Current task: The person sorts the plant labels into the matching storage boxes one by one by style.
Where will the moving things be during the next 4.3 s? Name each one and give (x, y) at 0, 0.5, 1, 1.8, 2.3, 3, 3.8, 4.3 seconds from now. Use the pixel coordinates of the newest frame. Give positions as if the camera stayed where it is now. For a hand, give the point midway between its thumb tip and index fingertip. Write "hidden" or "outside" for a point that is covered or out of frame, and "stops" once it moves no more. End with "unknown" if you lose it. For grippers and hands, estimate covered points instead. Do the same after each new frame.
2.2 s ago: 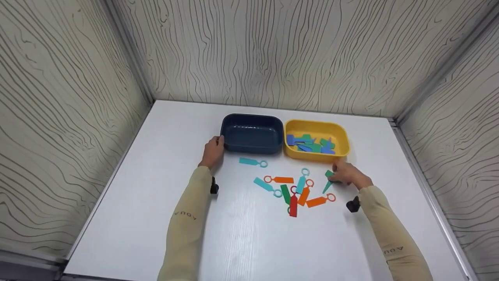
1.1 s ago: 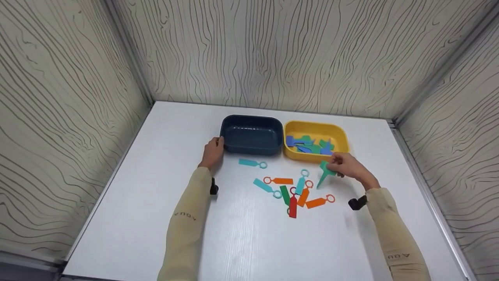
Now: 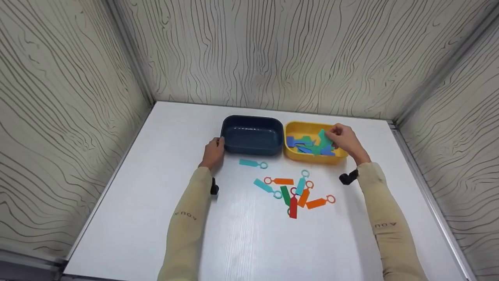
left hand: (229, 145) (229, 145) (229, 146) (227, 146) (224, 142) (234, 148) (261, 168) (261, 168)
right hand: (333, 141) (332, 136) (333, 132) (338, 139) (346, 143) (354, 154) stops

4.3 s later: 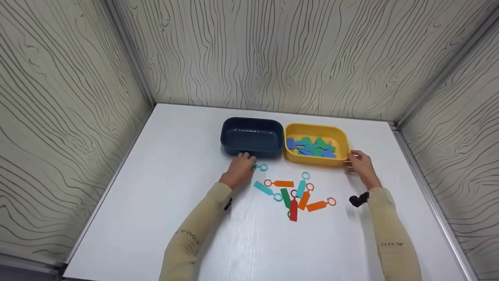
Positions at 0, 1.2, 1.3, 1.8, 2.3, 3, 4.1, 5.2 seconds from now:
light blue ring plant label: (256, 166) (254, 167) (254, 167) (255, 167) (257, 167) (259, 154) (252, 134) (248, 144)
left hand: (261, 170) (255, 170) (255, 169) (256, 168) (260, 172) (259, 161) (252, 142) (257, 138)

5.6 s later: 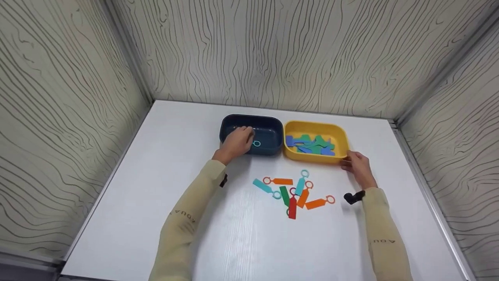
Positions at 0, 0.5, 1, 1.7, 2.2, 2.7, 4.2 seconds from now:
light blue ring plant label: (265, 187) (265, 187) (265, 187) (268, 189) (268, 191) (267, 190) (264, 174)
left hand: (259, 142) (266, 159) (275, 182) (273, 192) (271, 193) (271, 194) (265, 180)

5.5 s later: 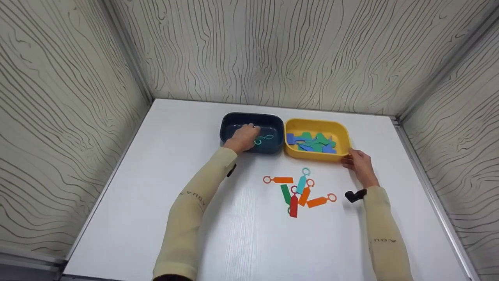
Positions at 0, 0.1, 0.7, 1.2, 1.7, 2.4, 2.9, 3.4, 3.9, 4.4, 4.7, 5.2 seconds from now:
orange ring plant label: (279, 180) (279, 180) (279, 180) (279, 180) (279, 180) (279, 180) (279, 180) (279, 180) (280, 182) (280, 181) (280, 177) (279, 168)
left hand: (262, 143) (262, 143) (262, 142) (267, 144) (275, 150) (279, 174) (278, 185) (276, 185) (276, 182) (277, 182) (278, 184) (276, 177)

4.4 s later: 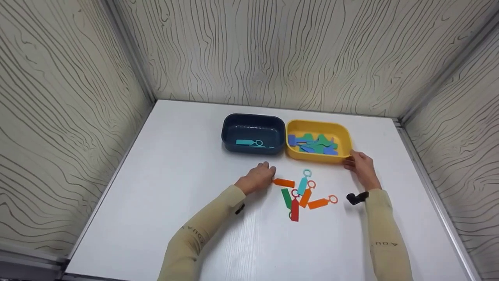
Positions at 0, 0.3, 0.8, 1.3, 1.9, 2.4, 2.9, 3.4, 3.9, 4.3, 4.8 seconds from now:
orange ring plant label: (281, 183) (281, 179) (280, 170) (273, 147) (267, 134) (260, 131) (246, 139) stops
left hand: (278, 184) (279, 185) (277, 179) (272, 157) (264, 143) (258, 140) (257, 136) (259, 131) (264, 134) (271, 141) (288, 163)

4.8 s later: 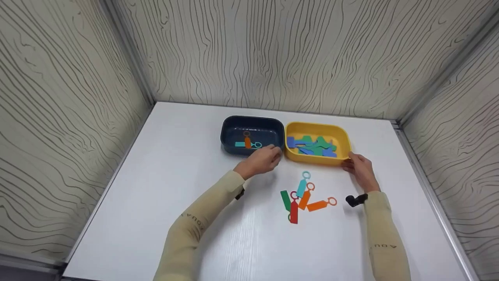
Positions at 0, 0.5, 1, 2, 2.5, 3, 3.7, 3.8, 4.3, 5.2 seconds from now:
red ring plant label: (294, 208) (294, 208) (294, 208) (295, 218) (295, 215) (291, 198) hidden hidden hidden (269, 148)
left hand: (287, 165) (298, 194) (302, 215) (300, 222) (301, 220) (294, 204) (286, 160) (283, 155) (276, 144) (276, 142)

